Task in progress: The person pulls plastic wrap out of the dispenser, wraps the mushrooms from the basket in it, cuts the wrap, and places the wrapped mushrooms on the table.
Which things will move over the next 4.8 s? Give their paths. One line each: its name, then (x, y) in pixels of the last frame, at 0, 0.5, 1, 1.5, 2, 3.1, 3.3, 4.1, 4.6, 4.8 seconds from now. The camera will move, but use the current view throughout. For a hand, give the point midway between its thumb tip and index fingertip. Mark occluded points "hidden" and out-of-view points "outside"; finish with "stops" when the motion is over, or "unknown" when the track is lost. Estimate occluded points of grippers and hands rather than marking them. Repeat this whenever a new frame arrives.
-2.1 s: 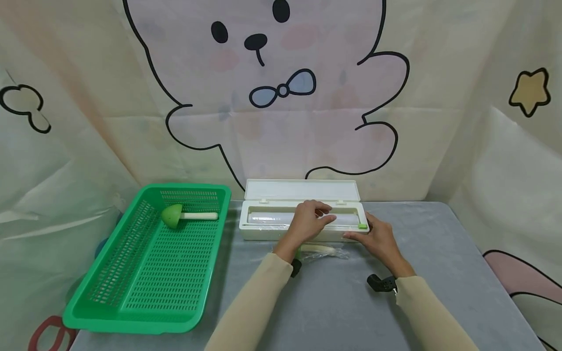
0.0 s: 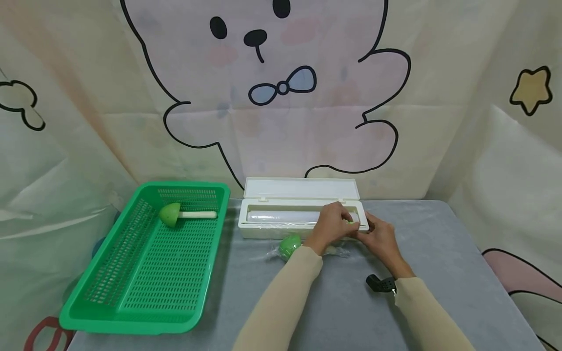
small green slide cutter: (357, 224) (350, 224) (348, 224) (347, 223) (341, 224) hidden hidden hidden (307, 223) (307, 223)
left hand: (359, 225) (357, 225) (353, 226) (352, 227) (348, 226) (335, 226) (331, 226) (313, 225) stops

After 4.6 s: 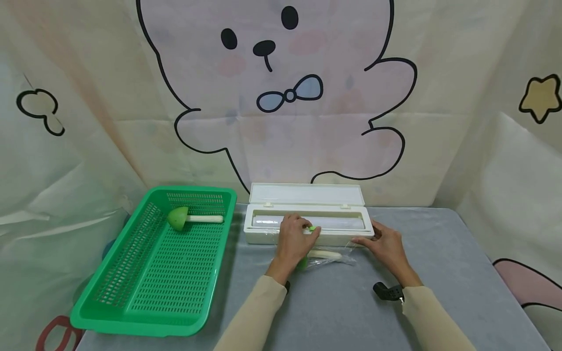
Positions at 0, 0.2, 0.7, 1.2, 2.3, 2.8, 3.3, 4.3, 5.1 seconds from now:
small green slide cutter: (313, 228) (313, 228) (308, 229) (306, 228) (286, 227) (283, 227) (271, 228) (251, 227) (251, 227)
left hand: (320, 230) (320, 229) (316, 230) (314, 229) (291, 228) (270, 220) (266, 221) (264, 241) (294, 252)
right hand: (365, 229) (364, 229) (364, 229) (365, 229) (363, 229) (364, 229) (365, 229) (366, 230) (373, 245)

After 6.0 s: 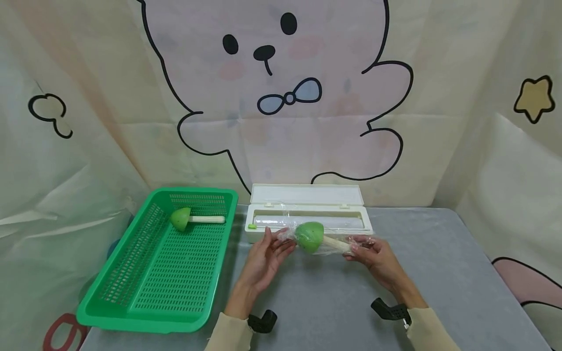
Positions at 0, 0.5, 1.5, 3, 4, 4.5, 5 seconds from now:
green-capped mushroom in plastic wrap: (322, 240) (320, 241) (314, 245) (303, 253) (304, 263) stops
left hand: (286, 231) (303, 228) (293, 223) (299, 243) (295, 259) (290, 252) (265, 227)
right hand: (353, 247) (349, 243) (339, 237) (331, 252) (333, 269) (335, 266) (346, 251)

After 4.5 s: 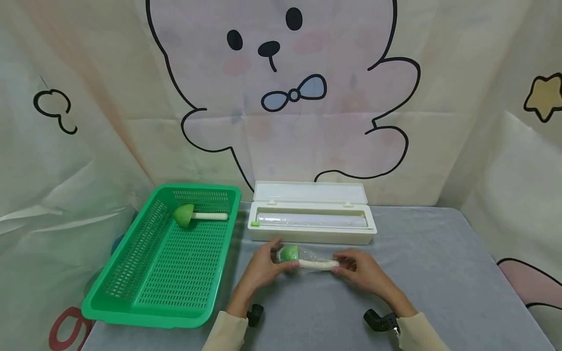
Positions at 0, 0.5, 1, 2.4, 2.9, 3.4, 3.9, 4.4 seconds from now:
green-capped mushroom in plastic wrap: (306, 260) (307, 261) (307, 262) (306, 262) (381, 263) (460, 248) (461, 252) (465, 255)
left hand: (292, 250) (268, 225) (279, 238) (230, 243) (230, 243) (230, 243) (230, 243) (258, 223)
right hand: (338, 265) (349, 250) (323, 264) (318, 269) (394, 270) (473, 259) (476, 262) (435, 228)

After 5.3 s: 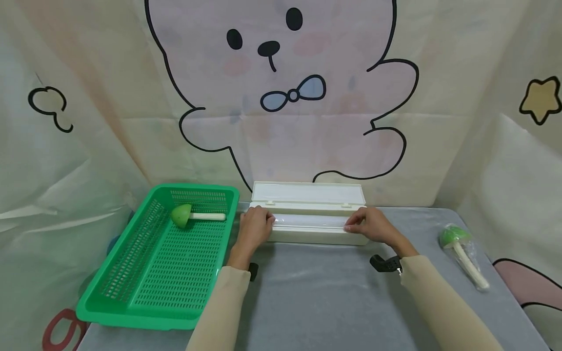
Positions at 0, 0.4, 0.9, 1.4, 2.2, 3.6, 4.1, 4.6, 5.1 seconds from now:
clear plastic wrap sheet: (309, 222) (309, 219) (307, 215) (308, 209) (310, 200) (314, 173) (316, 163) (319, 179) (317, 234)
left hand: (277, 221) (277, 211) (272, 212) (269, 204) (268, 187) (260, 139) (260, 121) (259, 151) (263, 219)
right hand: (350, 229) (349, 225) (349, 218) (355, 208) (362, 190) (381, 139) (392, 118) (400, 160) (395, 249)

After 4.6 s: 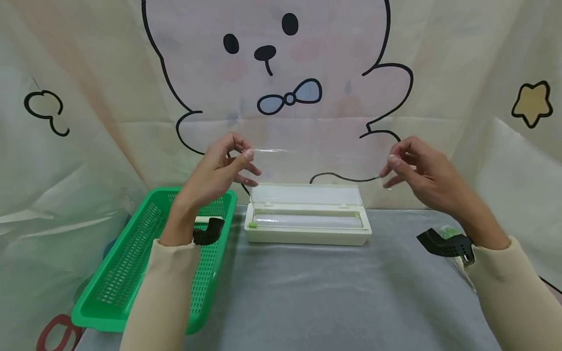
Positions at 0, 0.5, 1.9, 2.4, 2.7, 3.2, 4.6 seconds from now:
clear plastic wrap sheet: (314, 182) (313, 236) (311, 292) (310, 286) stops
left hand: (256, 155) (259, 222) (277, 301) (277, 291) (274, 296) (274, 273) (181, 214)
right hand: (394, 163) (390, 251) (352, 304) (354, 296) stops

